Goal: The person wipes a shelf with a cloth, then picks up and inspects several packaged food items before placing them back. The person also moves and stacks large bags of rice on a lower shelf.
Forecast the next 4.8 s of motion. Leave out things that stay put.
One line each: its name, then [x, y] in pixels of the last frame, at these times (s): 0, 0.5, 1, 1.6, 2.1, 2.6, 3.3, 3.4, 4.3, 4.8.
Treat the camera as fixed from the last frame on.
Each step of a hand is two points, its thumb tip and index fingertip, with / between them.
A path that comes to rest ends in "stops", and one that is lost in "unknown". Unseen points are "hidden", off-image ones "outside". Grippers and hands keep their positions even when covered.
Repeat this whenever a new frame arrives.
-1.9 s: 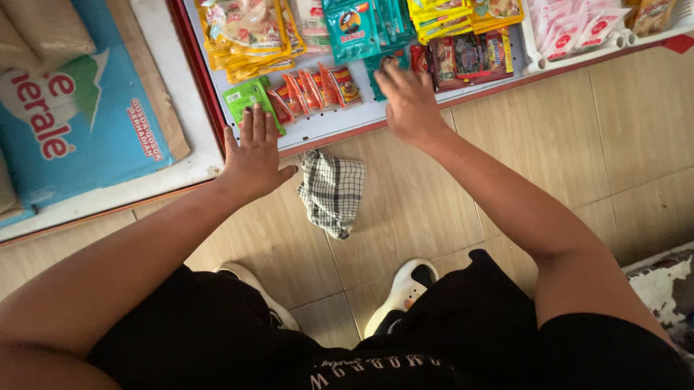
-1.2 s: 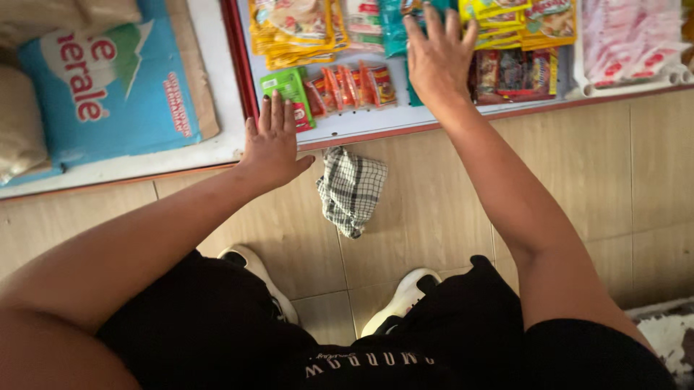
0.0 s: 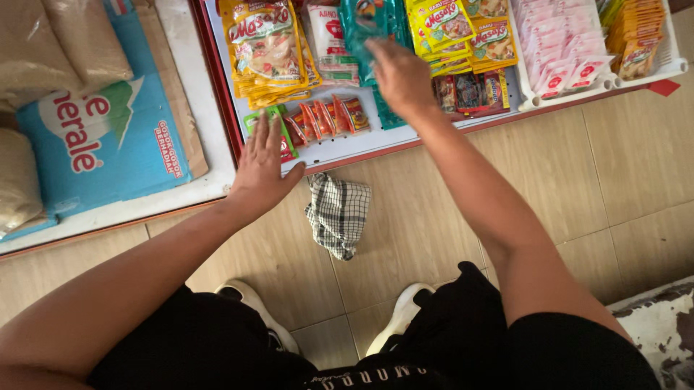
strip of teal Bango sachets: [370, 29] [330, 168] [339, 165] [351, 165] [355, 162] [367, 169] [381, 174] [382, 172] [444, 189] [444, 182]
left hand: [302, 167]/[272, 114] [332, 129]/[352, 132] [321, 146]/[330, 132] [329, 148]/[336, 134] [344, 157]/[351, 138] [351, 159]/[363, 144] [348, 177]/[359, 166] [349, 184]/[358, 172] [395, 189]/[388, 185] [417, 185]/[417, 175]
right hand: [373, 66]/[368, 42] [360, 210]/[344, 169] outside outside [381, 157]/[380, 134] [383, 164]/[382, 150] [388, 181]/[385, 153] [395, 194]/[390, 168] [452, 190]/[457, 169] [447, 174]/[455, 159]

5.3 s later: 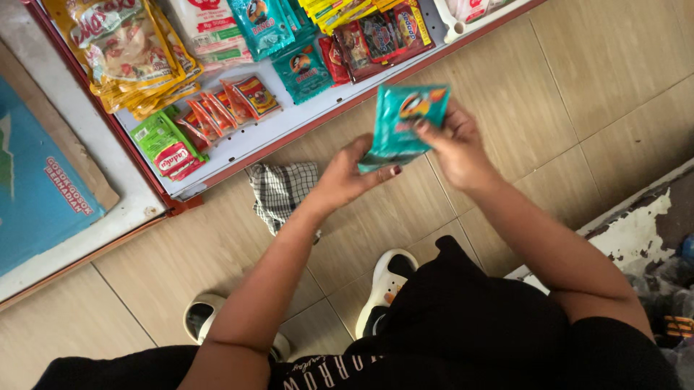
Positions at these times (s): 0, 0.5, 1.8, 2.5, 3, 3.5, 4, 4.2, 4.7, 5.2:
strip of teal Bango sachets: [404, 127] [423, 117] [358, 129] [410, 86] [385, 114] [389, 116] [390, 133] [396, 138] [316, 214] [310, 140]
left hand: [393, 174]/[385, 148] [379, 154]/[383, 157] [355, 125]/[347, 100] [334, 118]/[374, 130] [368, 131]/[368, 110] [387, 139]/[359, 99] [385, 139]/[353, 107] [388, 129]/[363, 92] [293, 204]/[288, 172] [303, 173]/[273, 135]
right hand: [421, 124]/[417, 104] [453, 100]/[454, 75] [377, 161]/[379, 131] [420, 116]/[413, 104] [397, 125]/[398, 114] [411, 123]/[416, 88] [401, 140]/[408, 98] [407, 140]/[411, 104] [336, 206]/[329, 155] [348, 137]/[349, 86]

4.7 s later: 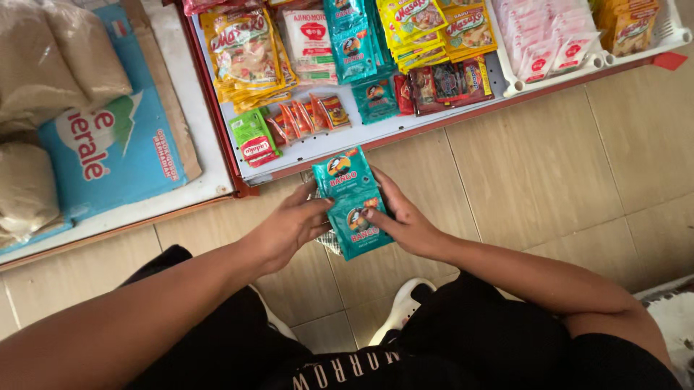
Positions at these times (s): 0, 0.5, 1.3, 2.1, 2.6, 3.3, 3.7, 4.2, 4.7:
strip of teal Bango sachets: [352, 203] [353, 144] [321, 7] [332, 21] stops
left hand: [330, 200]/[327, 176] [342, 175]/[320, 144] [309, 206]/[308, 175] [317, 207]/[321, 186] [322, 204]/[331, 184] [299, 179]/[293, 148] [270, 169]/[241, 122] [274, 179]/[250, 134] [275, 181]/[250, 137]
right hand: [365, 211]/[365, 166] [384, 154]/[391, 112] [359, 35]/outside [335, 60]/[335, 12] [327, 68]/[330, 13] [325, 79]/[327, 23] [340, 77]/[315, 35] [339, 86]/[335, 42] [342, 69]/[333, 36]

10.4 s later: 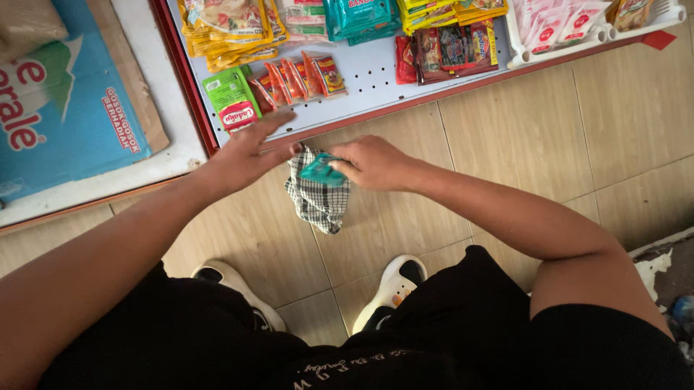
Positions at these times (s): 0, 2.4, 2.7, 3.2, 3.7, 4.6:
left hand: [294, 154]/[292, 117] [292, 180]/[294, 156] [287, 185]/[289, 160] stops
right hand: [336, 165]/[335, 161] [340, 24]/outside [396, 136]/[390, 95] [393, 103]/[388, 78] [401, 103]/[400, 77] [409, 104]/[412, 78]

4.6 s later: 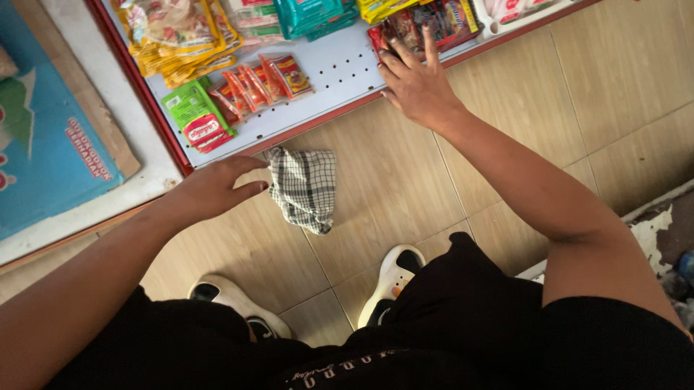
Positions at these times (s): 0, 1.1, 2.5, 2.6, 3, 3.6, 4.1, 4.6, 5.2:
black-and-white checkered cloth: [303, 188] [303, 188] [303, 188] [303, 188] [303, 188] [291, 214] [266, 194] [344, 99] [369, 163]
left hand: [266, 187]/[266, 165] [253, 163]/[203, 116] [251, 161]/[202, 112] [250, 161]/[203, 111] [250, 162]/[206, 111] [285, 179]/[274, 128] [281, 181]/[281, 153] [253, 147]/[249, 135] [257, 157]/[242, 118]
right hand: [385, 95]/[385, 67] [324, 139]/[313, 93] [321, 180]/[300, 145] [321, 199]/[297, 170] [331, 225]/[299, 202] [317, 201]/[301, 185] [305, 203]/[272, 156] [358, 114]/[358, 62] [372, 143]/[360, 131]

